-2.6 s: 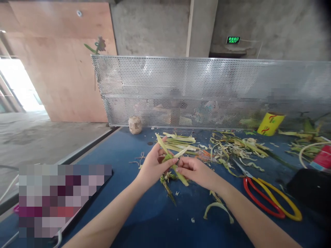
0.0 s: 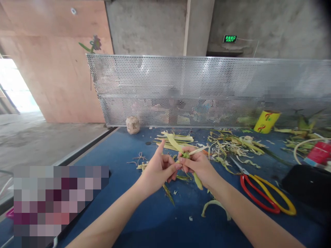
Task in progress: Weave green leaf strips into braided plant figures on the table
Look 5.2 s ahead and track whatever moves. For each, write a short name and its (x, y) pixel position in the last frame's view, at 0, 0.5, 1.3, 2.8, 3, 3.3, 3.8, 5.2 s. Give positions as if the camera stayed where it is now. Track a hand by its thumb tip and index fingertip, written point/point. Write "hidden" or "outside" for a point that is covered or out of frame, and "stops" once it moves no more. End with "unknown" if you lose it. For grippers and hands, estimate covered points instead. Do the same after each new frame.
woven green leaf strips: (185, 156) (185, 155) (180, 161) (180, 160) (179, 158) (176, 161) (176, 162) (175, 170)
left hand: (182, 163)/(165, 139) (186, 167)/(169, 145) (177, 156)/(158, 134) (185, 172)/(181, 160) (179, 166)/(170, 145) (183, 164)/(164, 136) (181, 164)/(170, 138) (183, 171)/(177, 150)
right hand: (177, 158)/(179, 157) (181, 151)/(183, 151) (173, 162)/(172, 165) (176, 157)/(176, 158) (179, 152)/(175, 154) (176, 156)/(173, 150) (181, 167)/(173, 149) (180, 156)/(178, 161)

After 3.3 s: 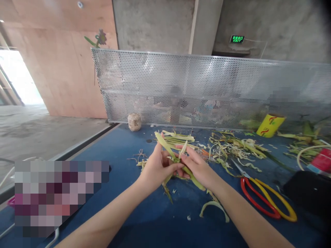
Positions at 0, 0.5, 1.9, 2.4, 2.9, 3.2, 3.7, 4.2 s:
woven green leaf strips: (176, 160) (177, 161) (175, 169) (175, 170) (178, 161) (177, 158) (181, 155) (183, 154)
left hand: (183, 164)/(166, 134) (182, 163)/(172, 136) (183, 170)/(178, 149) (184, 172)/(180, 152) (179, 155)/(175, 141) (177, 154)/(172, 139) (179, 164)/(168, 142) (181, 165)/(168, 136)
right hand: (177, 155)/(174, 149) (182, 166)/(174, 147) (181, 155)/(179, 160) (182, 154)/(179, 159) (182, 154)/(177, 151) (176, 162)/(170, 157) (177, 160)/(175, 155) (183, 153)/(182, 153)

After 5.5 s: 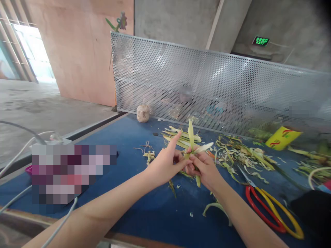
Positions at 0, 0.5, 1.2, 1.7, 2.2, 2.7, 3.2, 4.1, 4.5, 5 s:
woven green leaf strips: (191, 153) (191, 153) (183, 158) (180, 165) (176, 164) (177, 165) (194, 149) (194, 151) (199, 146) (185, 156)
left hand: (189, 159)/(180, 133) (192, 164)/(181, 140) (183, 145)/(166, 126) (178, 143)/(154, 116) (186, 161)/(179, 123) (187, 155)/(174, 121) (196, 170)/(167, 143) (207, 192)/(195, 165) (189, 165)/(164, 136) (188, 158)/(182, 135)
right hand: (188, 155)/(187, 155) (187, 151)/(187, 153) (180, 157)/(181, 165) (175, 163)/(175, 171) (173, 165)/(176, 174) (172, 165)/(173, 174) (190, 149)/(189, 146) (190, 151)/(190, 149) (194, 146)/(195, 139) (182, 161)/(184, 147)

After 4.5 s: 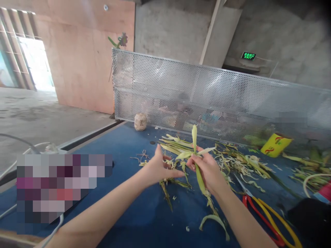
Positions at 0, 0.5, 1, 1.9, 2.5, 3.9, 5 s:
woven green leaf strips: (195, 155) (181, 166) (175, 160) (179, 161) (180, 165) (181, 168) (182, 164)
left hand: (185, 175)/(161, 145) (184, 168)/(178, 144) (180, 159)/(172, 144) (181, 163)/(173, 142) (181, 167)/(172, 142) (183, 174)/(182, 148) (180, 175)/(176, 146)
right hand: (189, 155)/(191, 148) (178, 171)/(180, 157) (184, 173)/(177, 165) (185, 164)/(182, 164) (184, 164)/(183, 165) (182, 164)/(187, 175) (182, 170)/(182, 173)

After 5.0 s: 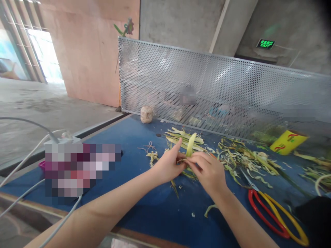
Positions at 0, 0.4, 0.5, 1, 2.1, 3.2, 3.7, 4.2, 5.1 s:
woven green leaf strips: (188, 155) (195, 156) (195, 157) (194, 159) (190, 156) (191, 154) (193, 153) (195, 155) (196, 154)
left hand: (187, 165)/(183, 138) (191, 158)/(182, 132) (191, 158)/(182, 133) (190, 159)/(178, 135) (184, 165)/(183, 136) (185, 160)/(190, 129) (186, 158)/(187, 128) (190, 158)/(189, 127) (193, 157)/(177, 129)
right hand: (189, 161)/(188, 163) (191, 160)/(200, 151) (193, 159)/(200, 147) (201, 160)/(196, 166) (197, 159)/(192, 160) (196, 157)/(192, 159) (197, 157)/(197, 164) (198, 154)/(196, 164) (202, 157)/(197, 160)

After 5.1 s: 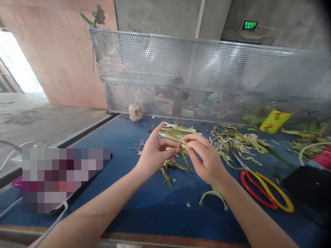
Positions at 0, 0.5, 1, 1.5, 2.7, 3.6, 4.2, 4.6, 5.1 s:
woven green leaf strips: (184, 147) (182, 144) (184, 145) (182, 147) (181, 149) (180, 145) (177, 146) (180, 146) (175, 142)
left hand: (181, 150)/(164, 123) (182, 151)/(164, 121) (178, 149)/(158, 110) (178, 149)/(162, 112) (180, 150)/(167, 122) (177, 144)/(165, 124) (168, 138)/(170, 132) (162, 138)/(174, 131) (175, 144)/(159, 125)
right hand: (190, 149)/(185, 152) (189, 148)/(184, 152) (189, 149)/(186, 154) (183, 156)/(181, 149) (182, 153)/(177, 144) (192, 143)/(194, 129) (181, 156)/(175, 140) (185, 150)/(178, 147) (193, 147)/(182, 140)

